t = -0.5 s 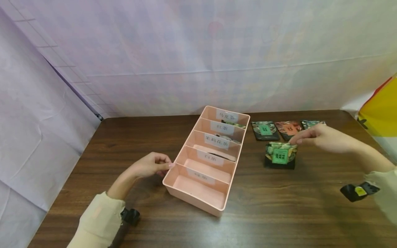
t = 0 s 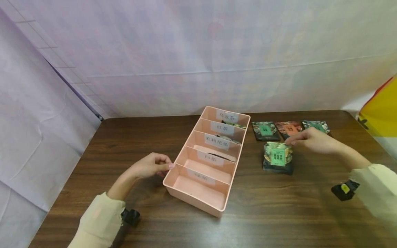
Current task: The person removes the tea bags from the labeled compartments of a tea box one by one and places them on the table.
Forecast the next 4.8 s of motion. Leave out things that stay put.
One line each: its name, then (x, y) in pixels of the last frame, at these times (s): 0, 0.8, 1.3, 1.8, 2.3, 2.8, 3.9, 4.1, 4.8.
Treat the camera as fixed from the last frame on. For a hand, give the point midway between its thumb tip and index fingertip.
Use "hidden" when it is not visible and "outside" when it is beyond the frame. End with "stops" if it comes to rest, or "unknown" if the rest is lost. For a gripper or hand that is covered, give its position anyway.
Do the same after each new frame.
right hand: (292, 142) (287, 153) (284, 157) (284, 155) (285, 151) (283, 141) (246, 150) (242, 154) (238, 161)

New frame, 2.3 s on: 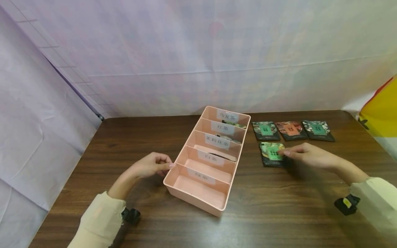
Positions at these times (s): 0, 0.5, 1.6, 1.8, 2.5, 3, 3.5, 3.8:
right hand: (285, 151) (283, 141) (246, 150) (242, 154) (239, 160) (239, 160) (243, 152) unknown

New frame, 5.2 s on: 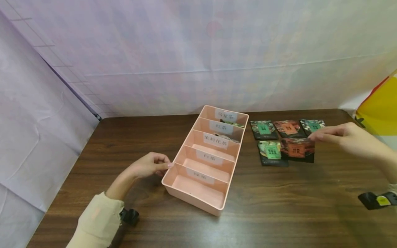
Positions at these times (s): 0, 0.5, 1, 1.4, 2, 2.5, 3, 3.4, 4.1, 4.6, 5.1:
red tea bag: (298, 149) (310, 157) (306, 159) (306, 159) (303, 157) (302, 154) stops
right hand: (315, 135) (326, 139) (324, 138) (317, 153) (310, 157) (308, 152) (304, 144) (288, 139) (258, 133) (243, 135) (241, 139)

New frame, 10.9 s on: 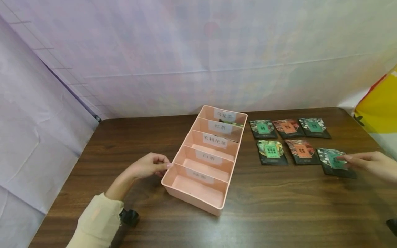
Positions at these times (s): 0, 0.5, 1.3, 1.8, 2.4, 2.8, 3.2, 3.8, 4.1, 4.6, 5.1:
dark green tea bag: (337, 163) (336, 158) (330, 152) stops
right hand: (344, 155) (344, 155) (334, 147) (333, 143) (323, 134) (311, 129) (295, 127) (272, 127) (262, 129) (248, 134) (241, 139)

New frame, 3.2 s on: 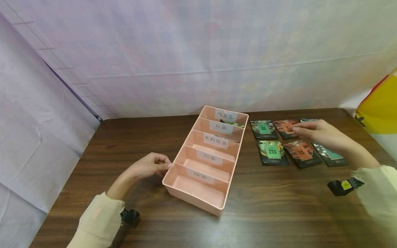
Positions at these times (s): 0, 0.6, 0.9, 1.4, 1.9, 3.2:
right hand: (296, 127) (273, 127) (263, 130) (249, 134) (242, 140) unknown

